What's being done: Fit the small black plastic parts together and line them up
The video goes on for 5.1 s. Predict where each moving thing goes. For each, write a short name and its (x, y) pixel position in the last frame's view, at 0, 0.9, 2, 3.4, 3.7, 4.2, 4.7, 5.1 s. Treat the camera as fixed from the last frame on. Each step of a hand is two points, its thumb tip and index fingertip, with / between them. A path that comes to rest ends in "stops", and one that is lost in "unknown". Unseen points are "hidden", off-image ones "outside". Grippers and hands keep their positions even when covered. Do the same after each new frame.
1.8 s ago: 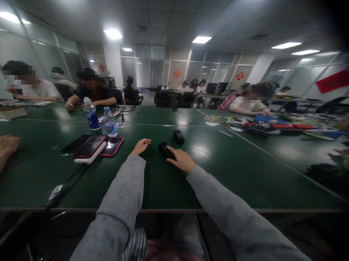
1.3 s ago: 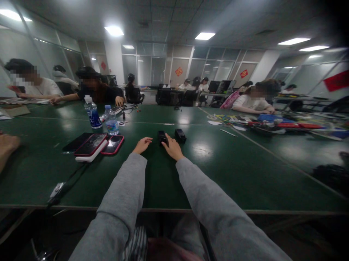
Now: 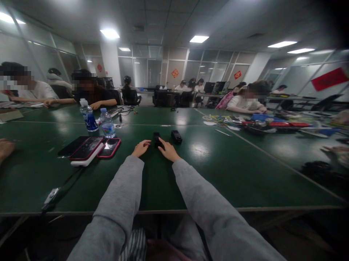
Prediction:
left hand: (149, 146)/(151, 142) (149, 146)/(152, 143) (147, 147)/(151, 143) (152, 145)/(153, 141) (152, 145)/(152, 142) (151, 146)/(151, 142) (152, 145)/(152, 140) (146, 139)/(145, 137)

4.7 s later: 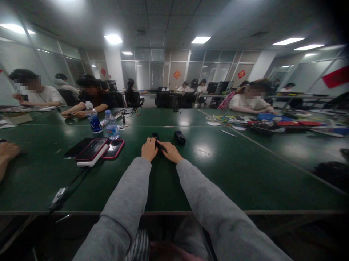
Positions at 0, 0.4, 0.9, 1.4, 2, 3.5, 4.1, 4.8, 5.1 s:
black plastic cover: (179, 137) (179, 137) (179, 137) (170, 139) stops
left hand: (156, 146)/(155, 141) (149, 140)/(148, 138) (160, 148)/(160, 140) (159, 148)/(160, 140) stops
right hand: (163, 150)/(158, 142) (164, 149)/(163, 138) (179, 143)/(179, 136) (170, 145)/(170, 140) (169, 146)/(169, 140) (170, 146)/(171, 137) (165, 146)/(165, 137) stops

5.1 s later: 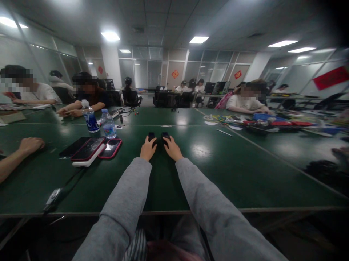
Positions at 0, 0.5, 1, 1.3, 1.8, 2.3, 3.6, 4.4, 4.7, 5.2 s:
black plastic cover: (152, 137) (152, 136) (152, 137) (152, 137) (152, 137) (152, 138) (152, 137) (152, 136) (151, 131) (142, 137)
black plastic cover: (165, 137) (169, 137) (169, 137) (168, 137) (168, 137) (164, 138) (165, 138) (171, 129) (166, 137) (164, 138)
left hand: (157, 145)/(156, 137) (156, 145)/(156, 138) (156, 145)/(155, 137) (157, 144)/(155, 138) (156, 146)/(153, 135) (155, 145)/(150, 134) (155, 145)/(157, 138) (157, 144)/(156, 139) (155, 139)/(155, 133) (145, 143)/(145, 138)
right hand: (166, 145)/(164, 137) (169, 144)/(168, 137) (168, 144)/(169, 136) (168, 144)/(169, 136) (166, 144)/(168, 136) (163, 146)/(164, 137) (163, 146)/(162, 137) (168, 138)/(170, 129) (164, 144)/(164, 136) (163, 145)/(165, 136)

